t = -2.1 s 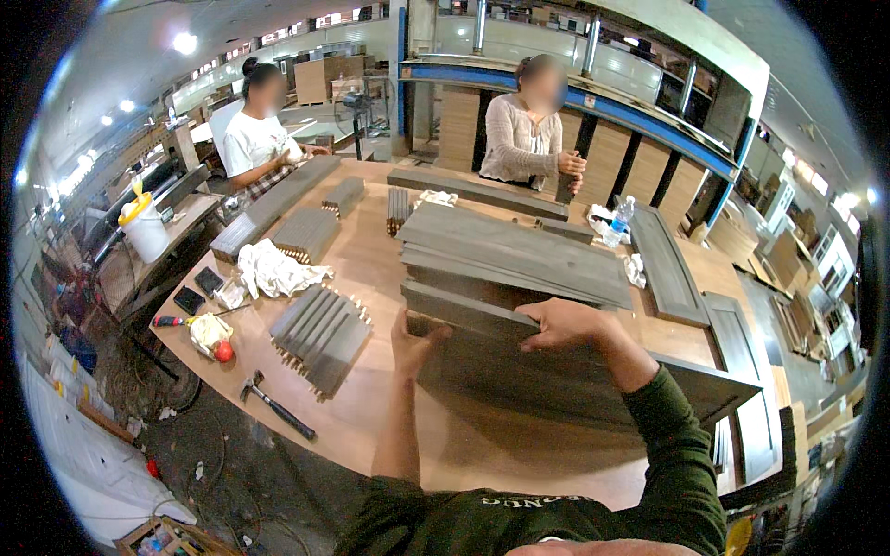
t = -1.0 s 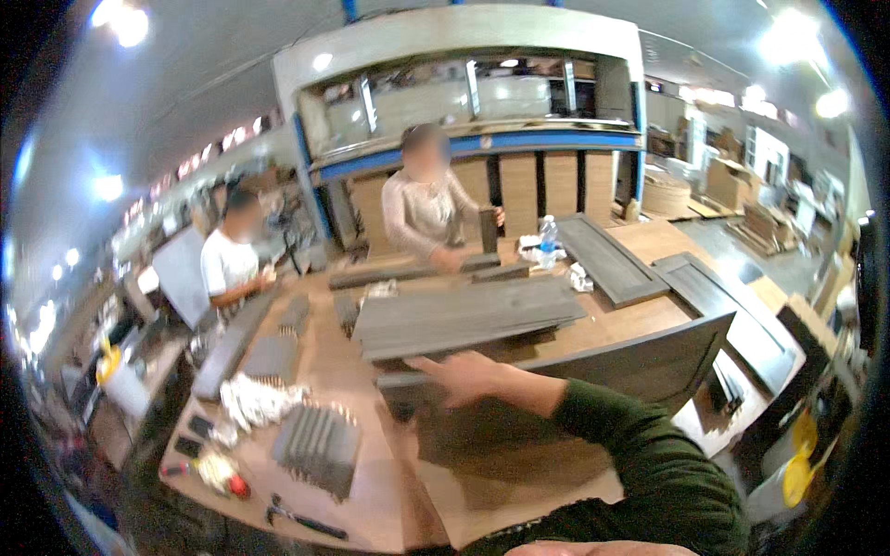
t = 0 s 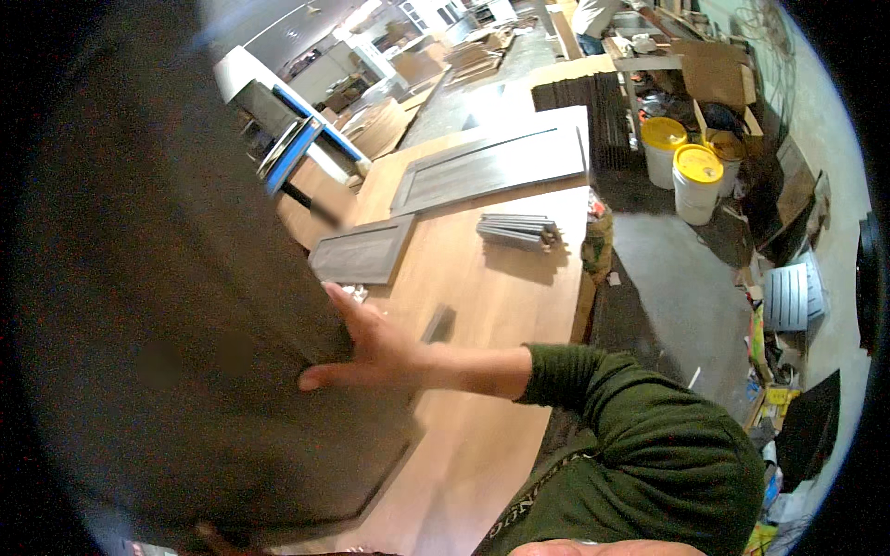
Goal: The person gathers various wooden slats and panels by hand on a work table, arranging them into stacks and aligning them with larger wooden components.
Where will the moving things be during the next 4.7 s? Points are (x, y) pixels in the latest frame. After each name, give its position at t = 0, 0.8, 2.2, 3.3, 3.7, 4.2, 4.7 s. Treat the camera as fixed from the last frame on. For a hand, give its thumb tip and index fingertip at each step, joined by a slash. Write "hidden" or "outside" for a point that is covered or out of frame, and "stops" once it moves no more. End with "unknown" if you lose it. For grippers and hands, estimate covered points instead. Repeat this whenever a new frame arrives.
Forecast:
assembled gray cabinet door: (195, 320) (460, 378) (421, 397) (514, 281) (534, 201) (509, 155) (510, 161)
left hand: (222, 469)/(194, 460) (436, 364)/(410, 339) (388, 456)/(350, 473) (524, 405)/(526, 400) (508, 262)/(494, 261) (470, 175)/(461, 188) (518, 185)/(500, 206)
right hand: (305, 382)/(301, 294) (509, 260)/(515, 224) (471, 282)/(456, 248) (579, 205)/(575, 155) (674, 154)/(668, 156) (606, 129)/(617, 129) (586, 161)/(605, 139)

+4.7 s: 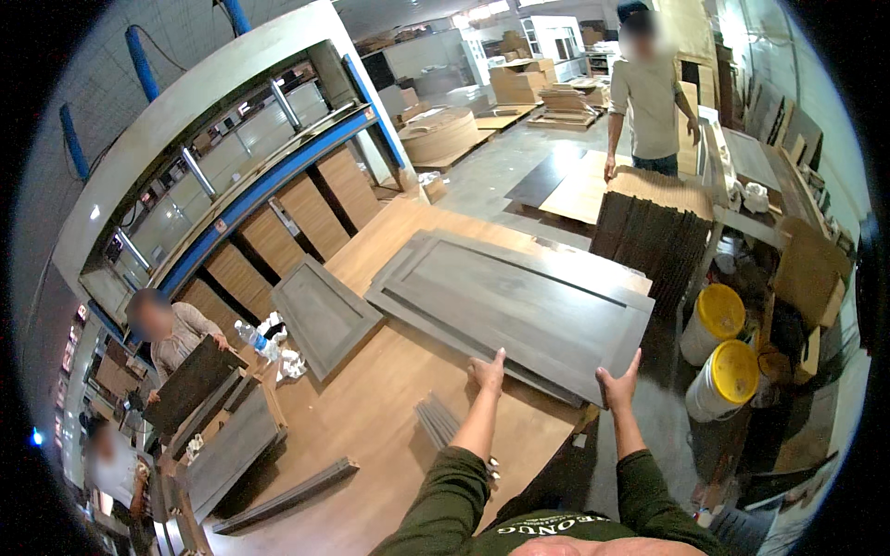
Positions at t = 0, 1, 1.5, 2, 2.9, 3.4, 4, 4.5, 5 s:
assembled gray cabinet door: (515, 309) (481, 293) stops
short gray doweled rail: hidden (432, 450) (396, 518) outside outside (388, 546) outside outside outside
short gray doweled rail: hidden hidden hidden outside outside outside outside outside (360, 532)
left hand: (504, 351)/(473, 359) (441, 466)/(423, 459) (387, 546)/(381, 531) outside outside/(328, 554) (324, 555)/(315, 545) outside outside outside
right hand: (599, 371)/(641, 349) (470, 466)/(479, 429) (469, 453)/(473, 418) outside outside/(382, 545) (382, 550)/(380, 525) outside/(343, 549) outside (371, 536)/(367, 525)

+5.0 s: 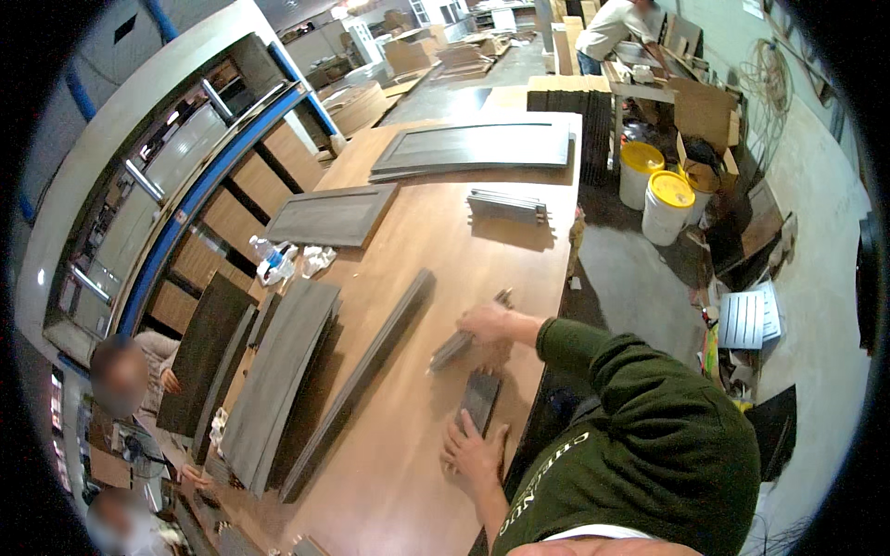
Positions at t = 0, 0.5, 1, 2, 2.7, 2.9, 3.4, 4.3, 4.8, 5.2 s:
short gray doweled rail: (477, 407) (476, 364) (457, 407) (390, 533) (335, 480) (331, 440) (437, 277) (475, 269) (472, 293) (443, 268)
short gray doweled rail: (466, 334) (498, 237) (497, 221) stops
long gray grooved slat: (362, 391) (362, 391) (362, 391) (387, 416) (418, 417) (407, 415) (453, 363) (399, 412) (413, 379) (405, 391)
left hand: (496, 427)/(459, 416) (493, 381)/(455, 371) (477, 414)/(455, 424) (391, 550)/(396, 514) (334, 486)/(343, 465) (340, 440)/(345, 422) (461, 293)/(450, 282) (482, 290)/(471, 289) (478, 298)/(471, 288) (452, 275)/(437, 271)
right hand: (477, 337)/(467, 329) (497, 241)/(490, 234) (443, 301)/(431, 273) (444, 368)/(436, 354) (478, 346)/(475, 328) (488, 328)/(475, 303) (503, 306)/(500, 288) (501, 301)/(495, 286) (525, 298)/(525, 275) (528, 301)/(531, 290)

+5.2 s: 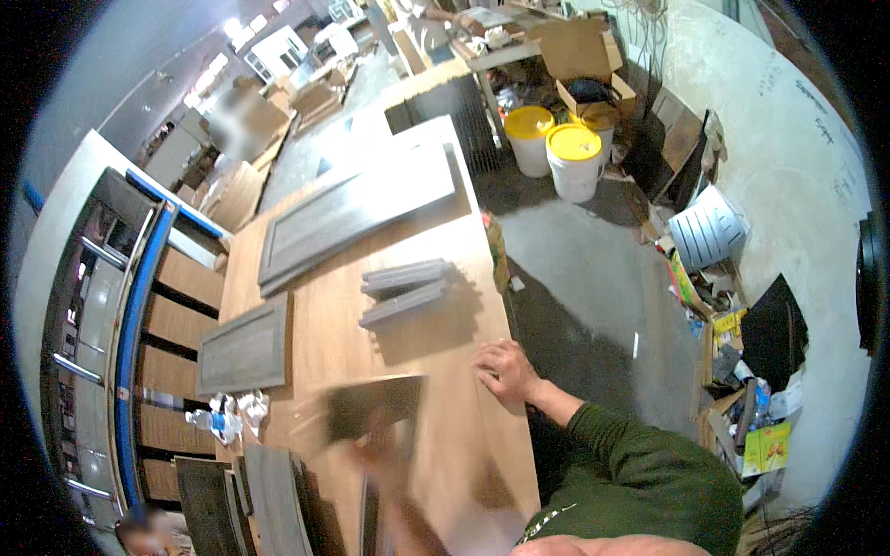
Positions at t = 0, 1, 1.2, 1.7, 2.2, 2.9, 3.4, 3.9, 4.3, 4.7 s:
short gray doweled rail: (373, 413) (417, 344) (412, 334) (409, 342) (363, 373) (357, 378) (359, 370) (357, 370) (383, 317) (387, 320)
long gray grooved slat: (407, 542) (407, 552) (409, 549) (405, 527) (373, 553) (379, 538) (383, 548) (379, 537) (365, 543) (406, 554)
thin flat gray panel: (278, 503) (278, 503) (296, 529) (302, 518) (347, 535) (380, 504) (397, 504) (396, 509) (397, 489) (413, 480)
left hand: (386, 416)/(369, 412) outside (323, 550)/outside (316, 551)/(301, 549) outside outside outside outside outside outside
right hand: (483, 376)/(481, 363) (415, 374)/(409, 336) (420, 375)/(410, 338) (418, 383)/(412, 344) (363, 398)/(342, 339) (341, 398)/(340, 368) (340, 385)/(343, 348) (342, 383)/(344, 346) (352, 317)/(348, 296) (341, 304)/(353, 271)

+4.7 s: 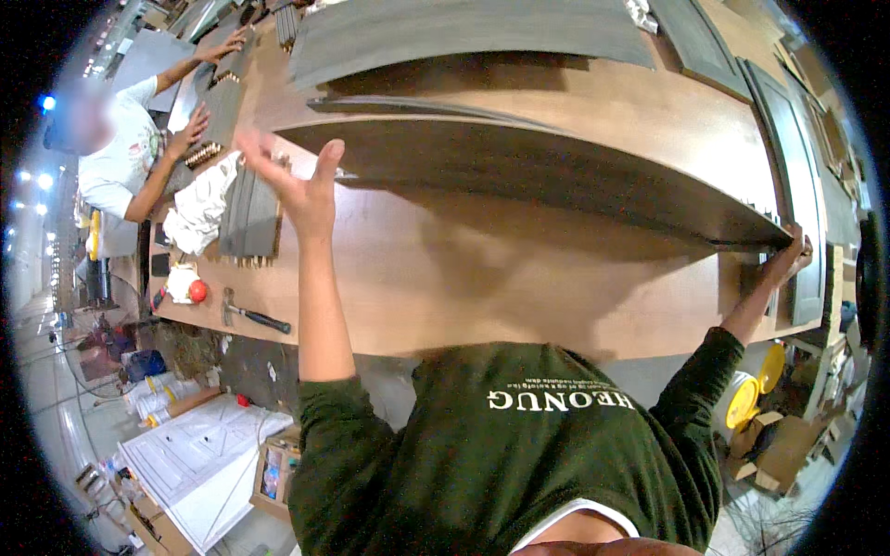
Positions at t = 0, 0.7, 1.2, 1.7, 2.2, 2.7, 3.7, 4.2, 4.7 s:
long gray grooved slat: (535, 203) (577, 201) (540, 213) (530, 212) (550, 215) (544, 209) (541, 212) (522, 210) (516, 208)
thin flat gray panel: (535, 164) (569, 167) (542, 195) (536, 185) (556, 190) (548, 186) (530, 183) (521, 189) (513, 183)
short gray doweled rail: (264, 215) (264, 215) (264, 215) (287, 193) (251, 199) (263, 176) (279, 176) (272, 171) (287, 190)
left hand: (349, 144)/(261, 129) (361, 175)/(350, 157) (348, 207)/(319, 189) (300, 217)/(283, 222) (280, 212)/(264, 188) (294, 185)/(278, 158) (318, 173)/(289, 152) (312, 177)/(288, 169) (307, 182)/(302, 179)
right hand: (796, 223)/(803, 236) (791, 211)/(799, 214) (795, 237)/(796, 227) (792, 225)/(796, 224) (793, 227)/(799, 228) (797, 227)/(800, 226) (797, 230)/(802, 231) (803, 235)/(806, 234) (799, 242)/(808, 225)

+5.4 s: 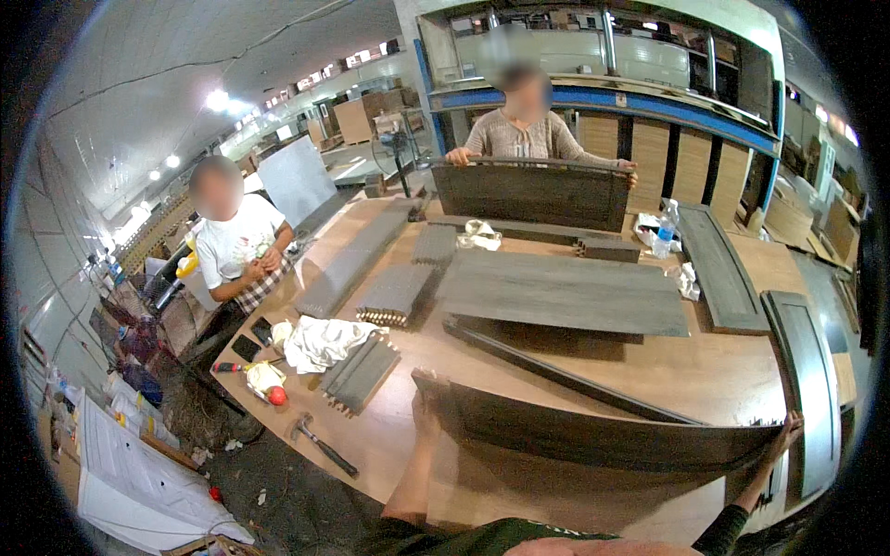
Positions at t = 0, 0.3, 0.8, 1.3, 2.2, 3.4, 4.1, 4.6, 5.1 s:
short gray doweled rail: (768, 442) (768, 447) (766, 451) (762, 450) (767, 455) (769, 445) (767, 476) (769, 461) (773, 456)
long gray grooved slat: (591, 461) (592, 463) (583, 466) (602, 472) (611, 477) (617, 472) (591, 500) hidden hidden
long gray grooved slat: (570, 378) (570, 378) (570, 378) (570, 378) (570, 378) (570, 378) (570, 378) (606, 393) (558, 419)
thin flat gray panel: (595, 435) (599, 441) (592, 446) (611, 452) (614, 464) (624, 453) (592, 489) (672, 481) (676, 470)
short gray doweled rail: (435, 400) (435, 399) (431, 405) (419, 404) (396, 405) (399, 400) (379, 437) hidden hidden
left hand: (428, 393)/(436, 384) (441, 382)/(437, 381) (431, 399)/(434, 396) (415, 397)/(422, 396) (391, 402)/(384, 390) (410, 403)/(383, 379) (370, 401)/(374, 397) (546, 370)/(559, 343) (533, 414)/(546, 392)
right hand: (793, 423)/(801, 413) (791, 426)/(798, 417) (793, 426)/(799, 419) (789, 431)/(801, 424) (789, 438)/(797, 431) (788, 430)/(796, 427) (784, 465)/(794, 457) (772, 449)/(783, 447) (774, 442)/(787, 447)

